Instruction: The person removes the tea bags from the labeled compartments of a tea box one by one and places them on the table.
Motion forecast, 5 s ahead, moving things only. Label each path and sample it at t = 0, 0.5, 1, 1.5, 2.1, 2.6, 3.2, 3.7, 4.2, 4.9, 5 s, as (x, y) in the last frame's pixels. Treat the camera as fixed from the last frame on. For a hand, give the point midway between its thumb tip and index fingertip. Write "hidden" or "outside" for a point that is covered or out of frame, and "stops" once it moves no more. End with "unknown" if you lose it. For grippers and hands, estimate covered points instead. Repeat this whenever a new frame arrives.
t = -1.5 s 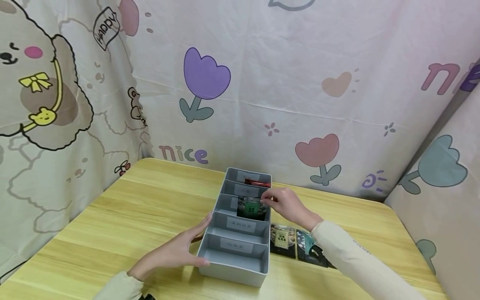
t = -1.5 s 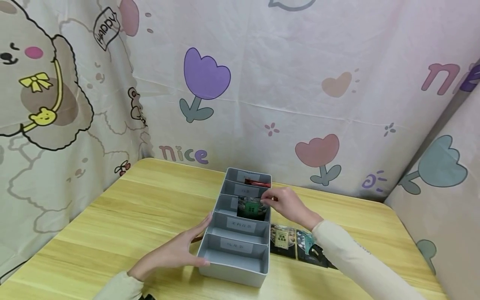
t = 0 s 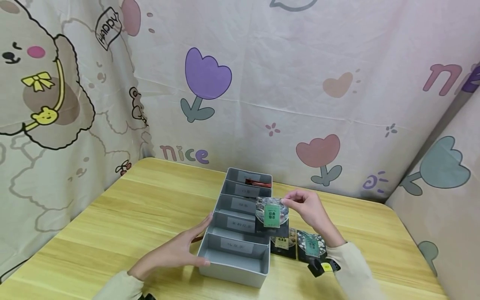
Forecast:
green-label tea bag: (271, 216) (283, 223) (299, 225) (325, 228) (348, 237) (373, 251) (377, 256) (376, 257) (372, 256) stops
right hand: (279, 203) (290, 209) (306, 214) (334, 219) (356, 228) (381, 241) (384, 246) (382, 243) (381, 241) (378, 237) (377, 237)

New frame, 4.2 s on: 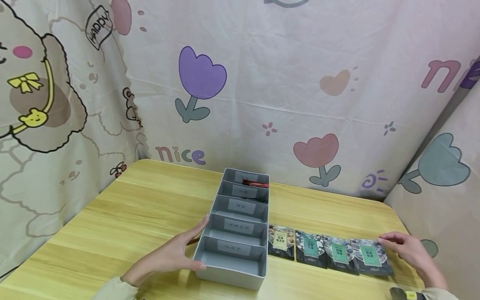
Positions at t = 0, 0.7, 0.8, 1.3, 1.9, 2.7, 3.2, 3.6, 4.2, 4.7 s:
right hand: (379, 240) (376, 236) (375, 236) (357, 230) (306, 210) (257, 203) (255, 204) (255, 205) (256, 199) (264, 186)

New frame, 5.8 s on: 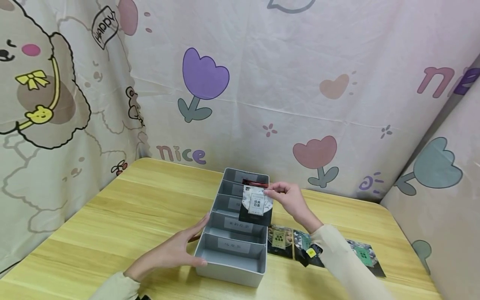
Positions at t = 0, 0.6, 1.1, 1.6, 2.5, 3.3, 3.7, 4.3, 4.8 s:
white-label tea bag: (257, 205) (261, 216) (265, 219) (273, 225) (286, 234) (282, 247) (282, 248) (287, 255) (283, 267)
right hand: (261, 193) (268, 204) (271, 208) (279, 212) (292, 222) (287, 234) (286, 236) (292, 243) (286, 253)

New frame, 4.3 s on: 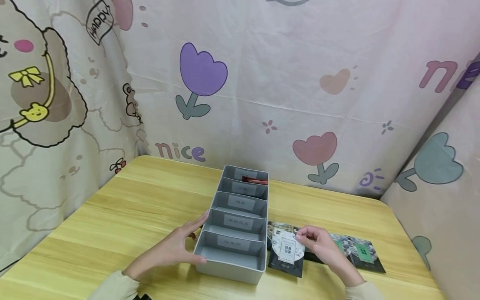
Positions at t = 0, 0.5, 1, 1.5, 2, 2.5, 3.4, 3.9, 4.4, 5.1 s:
white-label tea bag: (287, 253) (282, 264) (281, 268) (278, 273) stops
right hand: (292, 240) (286, 251) (283, 255) (282, 255) (284, 245) (280, 226) (260, 198) (253, 200) stops

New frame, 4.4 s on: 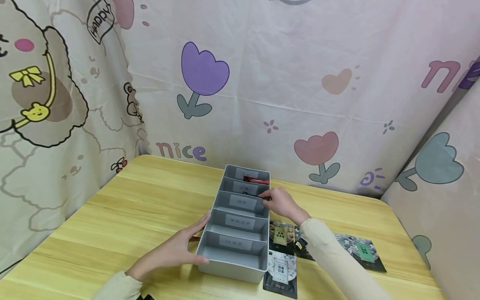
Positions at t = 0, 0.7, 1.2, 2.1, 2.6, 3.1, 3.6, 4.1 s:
white-label tea bag: (253, 193) (253, 194) (253, 191) (260, 192) (264, 209) (268, 223) (283, 241) (291, 253)
right hand: (255, 201) (256, 201) (255, 190) (268, 184) (272, 197) (276, 210) (290, 227) (299, 239)

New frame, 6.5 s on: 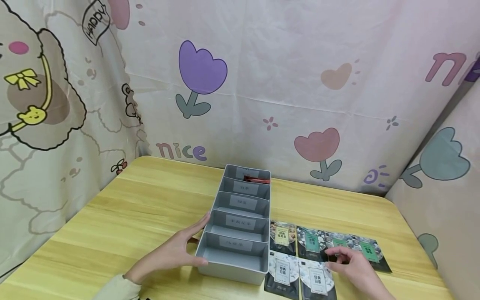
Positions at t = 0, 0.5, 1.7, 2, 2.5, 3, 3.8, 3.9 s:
red and black tea bag: (257, 180) (257, 180) (257, 180) (257, 180) (255, 181) (254, 180) (257, 170) (258, 169)
right hand: (323, 262) (310, 217) (262, 183) (260, 183) (259, 185) (258, 182) (263, 167) (265, 166)

